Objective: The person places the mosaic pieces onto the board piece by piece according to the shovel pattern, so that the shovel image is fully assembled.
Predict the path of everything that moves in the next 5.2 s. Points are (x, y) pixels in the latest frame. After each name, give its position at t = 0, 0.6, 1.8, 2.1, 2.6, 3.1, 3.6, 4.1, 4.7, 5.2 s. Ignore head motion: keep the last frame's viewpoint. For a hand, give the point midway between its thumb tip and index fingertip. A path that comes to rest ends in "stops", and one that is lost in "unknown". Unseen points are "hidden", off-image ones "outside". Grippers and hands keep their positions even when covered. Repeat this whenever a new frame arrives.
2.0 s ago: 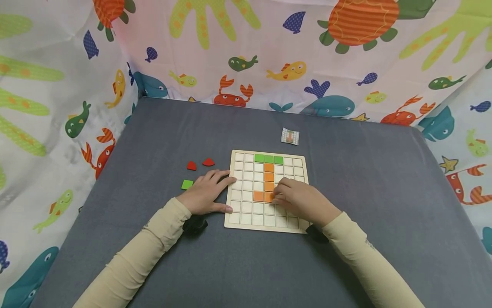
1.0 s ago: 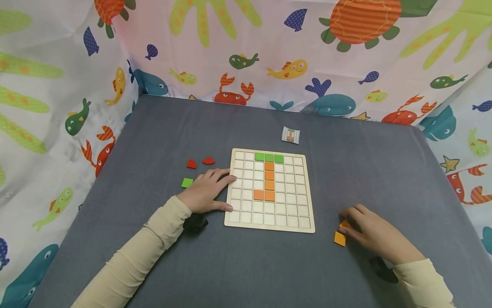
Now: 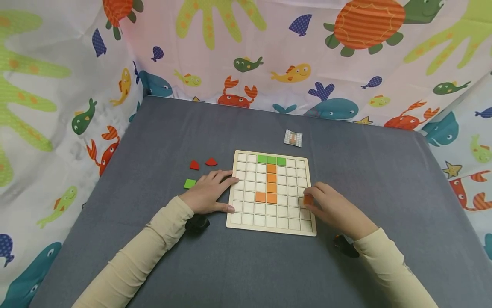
orange square tile: (308, 200) (284, 199) stops
orange square tile: hidden hidden (340, 240) (340, 238) (300, 216) (273, 211) stops
right hand: (306, 202) (283, 201) (334, 234) (335, 239) (298, 220) (275, 214) (271, 211) (285, 192) (296, 183) (296, 187)

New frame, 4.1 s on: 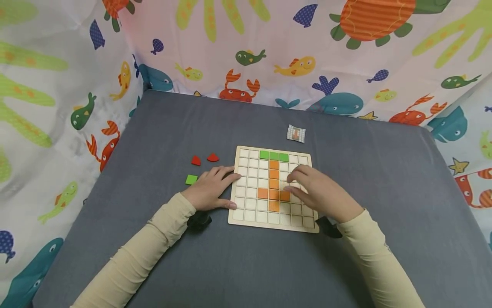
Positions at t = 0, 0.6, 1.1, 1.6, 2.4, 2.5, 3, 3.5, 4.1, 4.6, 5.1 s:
green square tile: (191, 180) (191, 180) (194, 183) (191, 180) (237, 189) (244, 192) (261, 206) stops
left hand: (241, 190) (241, 190) (204, 180) (198, 182) (240, 193) (247, 196) (262, 211) (267, 211) (261, 203) (223, 186) (225, 188)
right hand: (288, 189) (298, 180) stops

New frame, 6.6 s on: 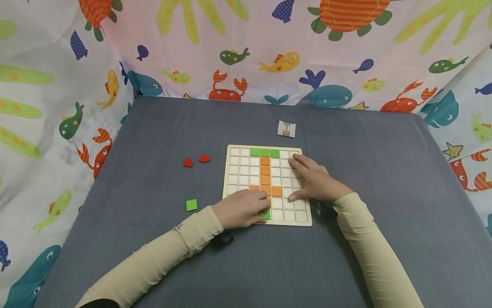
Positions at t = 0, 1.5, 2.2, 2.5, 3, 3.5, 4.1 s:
green square tile: (191, 204) (191, 204) (200, 197) (225, 190) (268, 199) (276, 204) (278, 203)
left hand: (266, 218) (199, 202) (205, 199) (229, 191) (270, 200) (279, 206) (280, 206)

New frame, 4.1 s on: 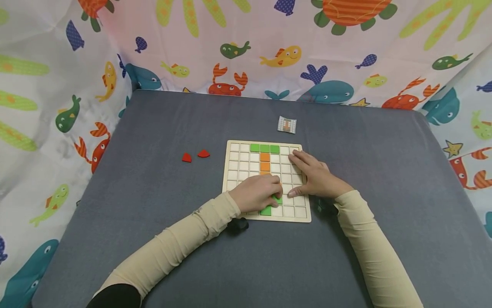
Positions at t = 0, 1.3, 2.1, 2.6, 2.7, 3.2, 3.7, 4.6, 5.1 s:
red quarter-circle tile: (187, 158) (190, 159) (196, 162) (235, 189) (240, 194) (248, 209) (248, 210) (255, 210) (255, 209)
left hand: (280, 203) (198, 160) (204, 163) (240, 191) (245, 196) (255, 212) (252, 211) (257, 210) (228, 161)

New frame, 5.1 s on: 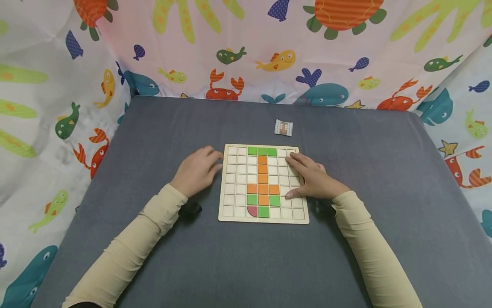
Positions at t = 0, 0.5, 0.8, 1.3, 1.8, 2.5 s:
red quarter-circle tile: (203, 159) (204, 160) (209, 163) (249, 186) (270, 208) (273, 213)
left hand: (225, 164) (209, 161) (215, 165) (256, 186) (274, 211) (275, 217)

